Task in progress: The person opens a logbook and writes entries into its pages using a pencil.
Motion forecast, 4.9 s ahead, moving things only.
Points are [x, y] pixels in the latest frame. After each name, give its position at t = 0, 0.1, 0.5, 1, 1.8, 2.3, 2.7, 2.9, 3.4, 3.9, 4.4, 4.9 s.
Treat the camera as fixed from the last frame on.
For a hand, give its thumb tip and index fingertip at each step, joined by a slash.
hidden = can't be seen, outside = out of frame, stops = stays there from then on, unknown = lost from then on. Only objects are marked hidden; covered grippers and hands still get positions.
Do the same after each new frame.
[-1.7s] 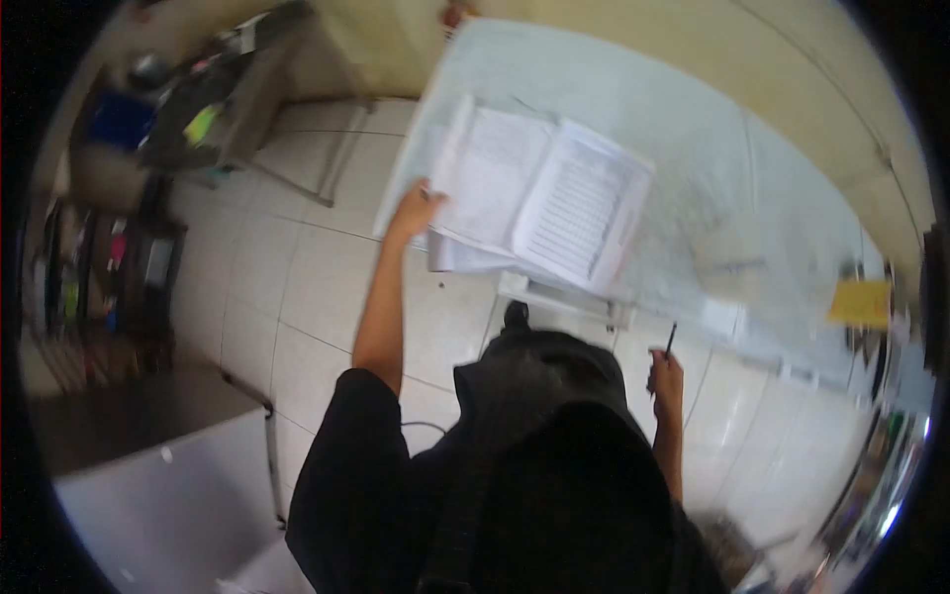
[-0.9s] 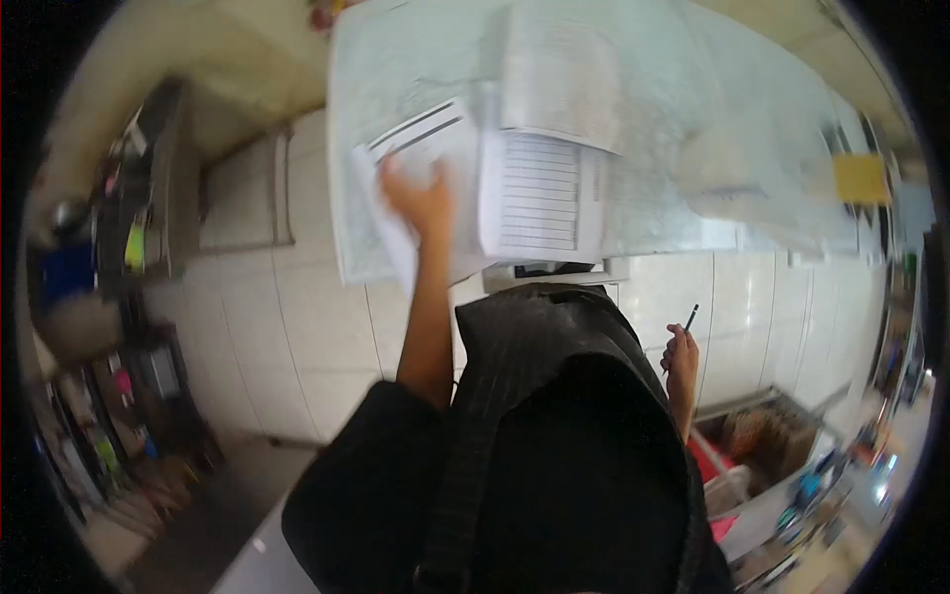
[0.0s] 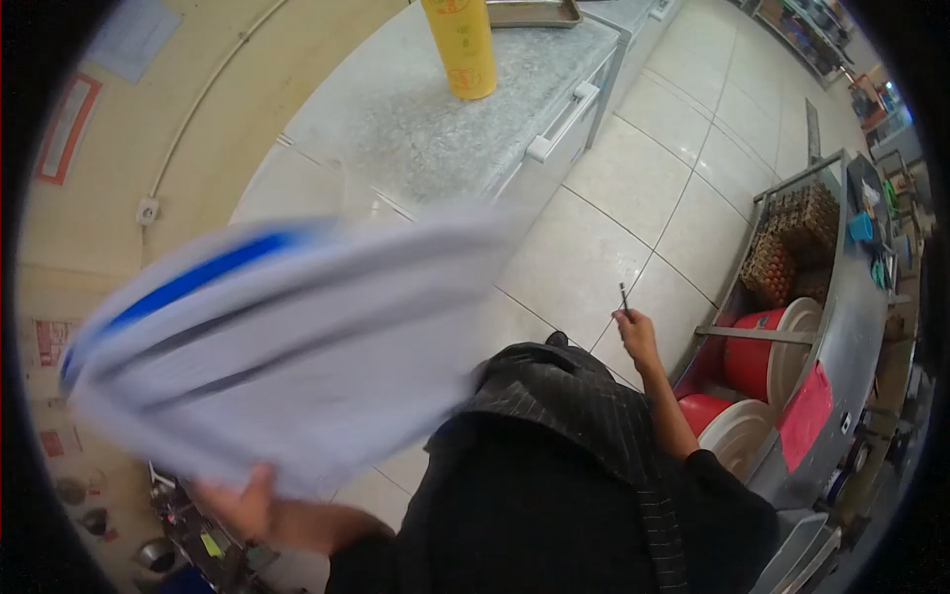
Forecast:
black pencil: [623, 303] [639, 274] [697, 133] outside outside outside [495, 98] [458, 82] [445, 95] stops
logbook with blue cover: [289, 349] [537, 264] [485, 187] [449, 153] [447, 145] [447, 145] [445, 140] [436, 135] [447, 149] [448, 153] [440, 153] [440, 153]
yellow roll of cling film: [462, 42] [462, 42] [462, 42] [461, 36] [538, 15] stops
clear plastic pitcher: [304, 200] [304, 200] [304, 200] [304, 200] [308, 196] [285, 181] [278, 186] stops
left hand: [259, 465]/[209, 439] [410, 360]/[363, 298] [460, 213]/[441, 211] [431, 184]/[407, 195] [296, 252]/[297, 271] [250, 205]/[247, 235] [459, 178]/[432, 180] [433, 166]/[413, 165] [404, 115]/[400, 112] [409, 122]/[404, 115] stops
right hand: [619, 315]/[618, 322] [653, 293]/[648, 296] [688, 140]/[684, 147] outside outside outside [506, 103]/[509, 102] [468, 91]/[465, 85] [469, 75]/[467, 75] [442, 121]/[437, 117] stops

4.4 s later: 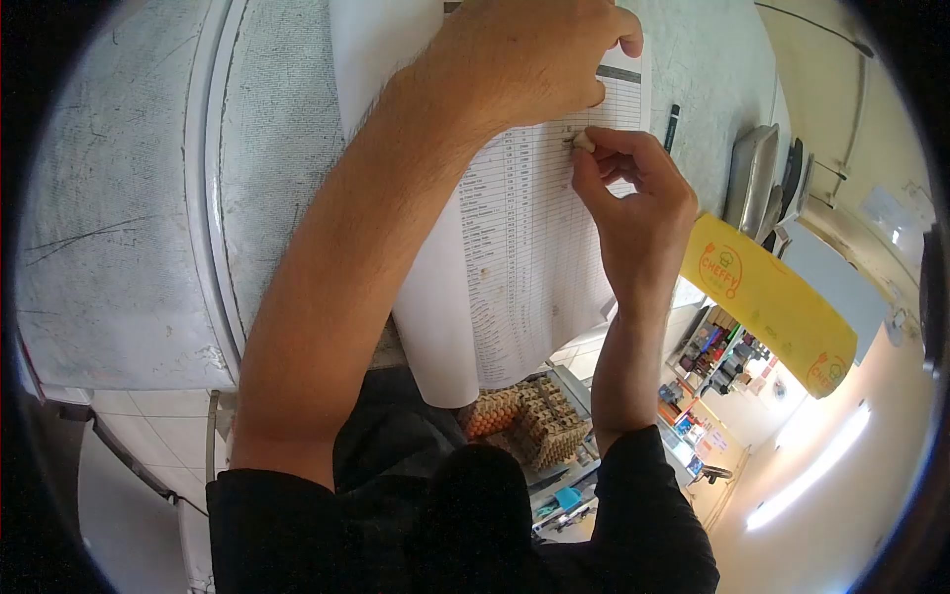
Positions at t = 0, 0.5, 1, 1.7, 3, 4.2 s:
black pencil: [669, 134] [669, 134] [669, 134] [662, 161] [651, 221] [640, 217]
logbook with blue cover: [505, 208] [504, 201] [508, 200] [545, 172] [518, 173] [483, 201]
small white eraser: [583, 141] [557, 147] [572, 145] [713, 177] stops
left hand: [599, 70]/[631, 42] [602, 76]/[624, 44] [596, 76]/[615, 43] [656, 67]/[666, 38] [669, 62]/[663, 35] [622, 60]/[620, 27]
right hand: [586, 157]/[596, 140] [584, 150]/[594, 145] [571, 170]/[582, 162] [669, 182]/[673, 203] [583, 168]/[590, 165] [573, 159]/[585, 160]

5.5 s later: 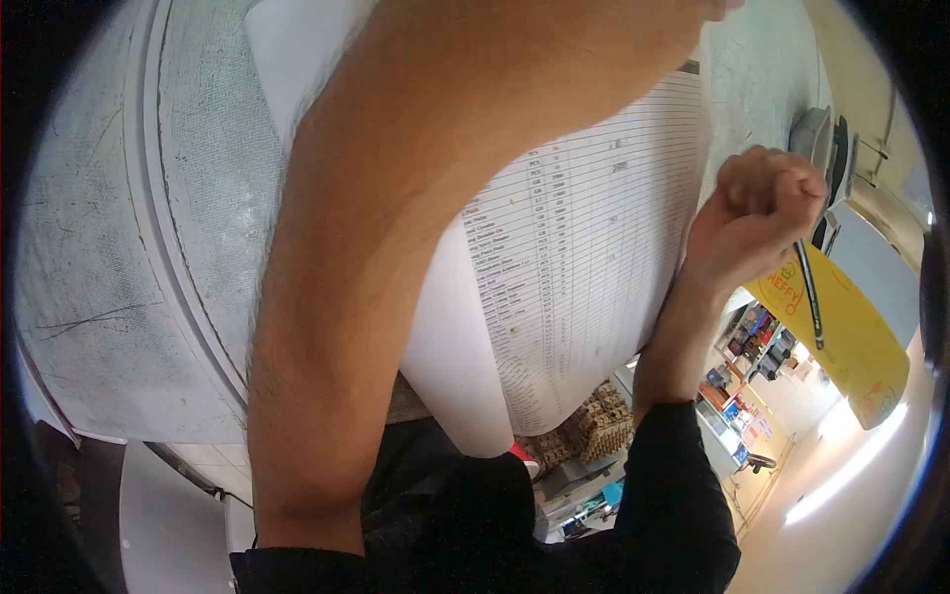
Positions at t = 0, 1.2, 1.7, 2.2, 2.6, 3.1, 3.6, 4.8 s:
black pencil: [806, 275] hidden hidden [688, 425] [715, 318] [828, 468] [648, 370] [582, 404]
logbook with blue cover: [534, 230] hidden hidden [567, 350] [584, 271] [632, 487] [612, 261] [532, 242]

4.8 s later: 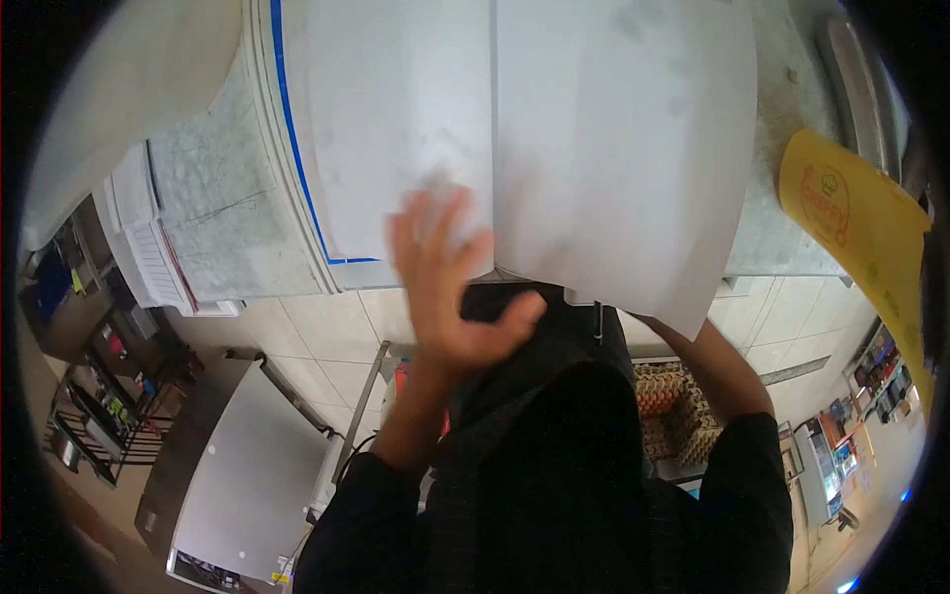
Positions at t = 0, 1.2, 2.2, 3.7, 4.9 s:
black pencil: [598, 321] [800, 240] [615, 157] [687, 112] outside
logbook with blue cover: [497, 141] [487, 91] [473, 91] [461, 70] [463, 55]
left hand: [544, 298]/[479, 222] [620, 344]/[631, 209] [522, 112]/[535, 68] [499, 174]/[534, 38] [503, 177]/[536, 56]
right hand: [587, 272]/[582, 250] [729, 143]/[705, 125] [586, 79]/[594, 62] [712, 65]/[647, 34] outside

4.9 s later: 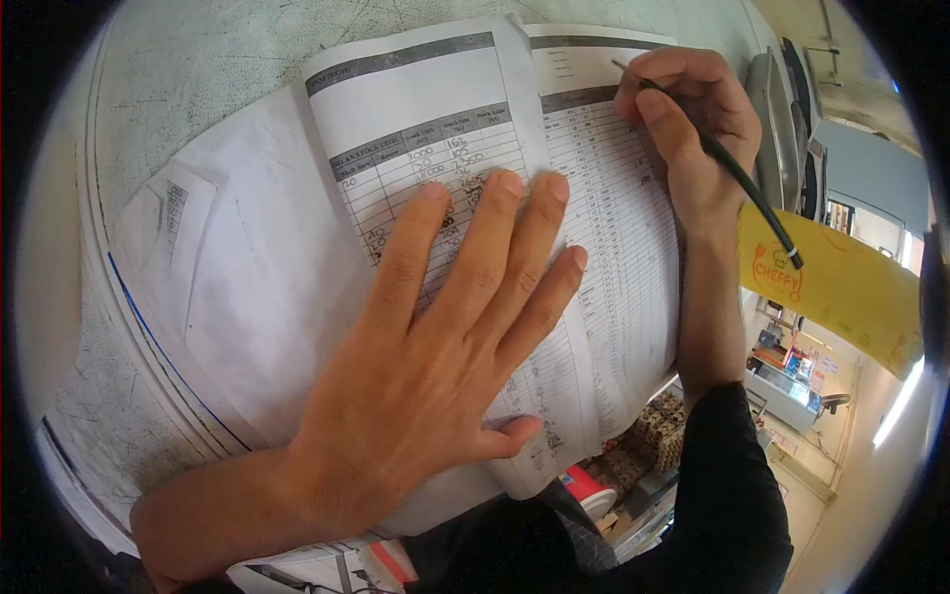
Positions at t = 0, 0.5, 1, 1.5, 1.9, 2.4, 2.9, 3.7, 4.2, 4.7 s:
black pencil: [715, 151] [726, 173] [719, 173] [719, 175] [723, 174] [725, 163] [729, 172] [722, 179] [718, 174] [736, 187]
logbook with blue cover: [430, 267] [438, 265] [432, 269] [429, 268] [432, 273] [418, 280] [427, 275] [423, 274] [413, 278] [425, 271]
right hand: [651, 85]/[648, 66] [626, 112]/[621, 108] [615, 118]/[619, 111] [617, 116]/[619, 112] [620, 116]/[622, 112] [658, 99]/[653, 71] [637, 113]/[630, 106] [628, 122]/[608, 119] [618, 118]/[611, 111] [658, 121]/[647, 113]

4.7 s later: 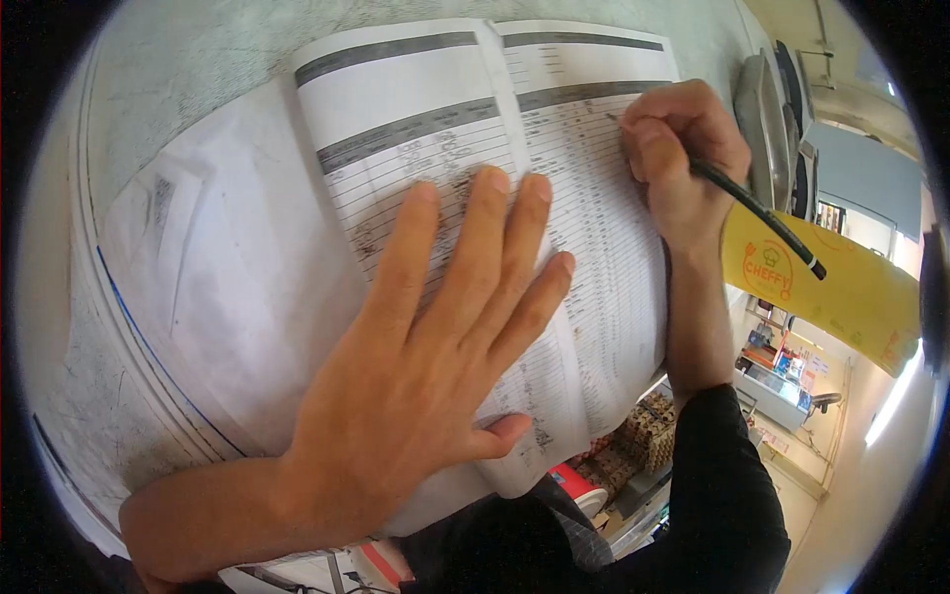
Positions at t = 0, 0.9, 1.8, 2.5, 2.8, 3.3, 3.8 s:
black pencil: [727, 184] [712, 189] [716, 189] [711, 161] [720, 185] stops
right hand: [649, 119]/[639, 111] [621, 132]/[607, 125] [613, 127]/[615, 123] [646, 93]/[646, 75] [636, 127]/[633, 123] [622, 125]/[621, 121] [647, 122]/[643, 99]

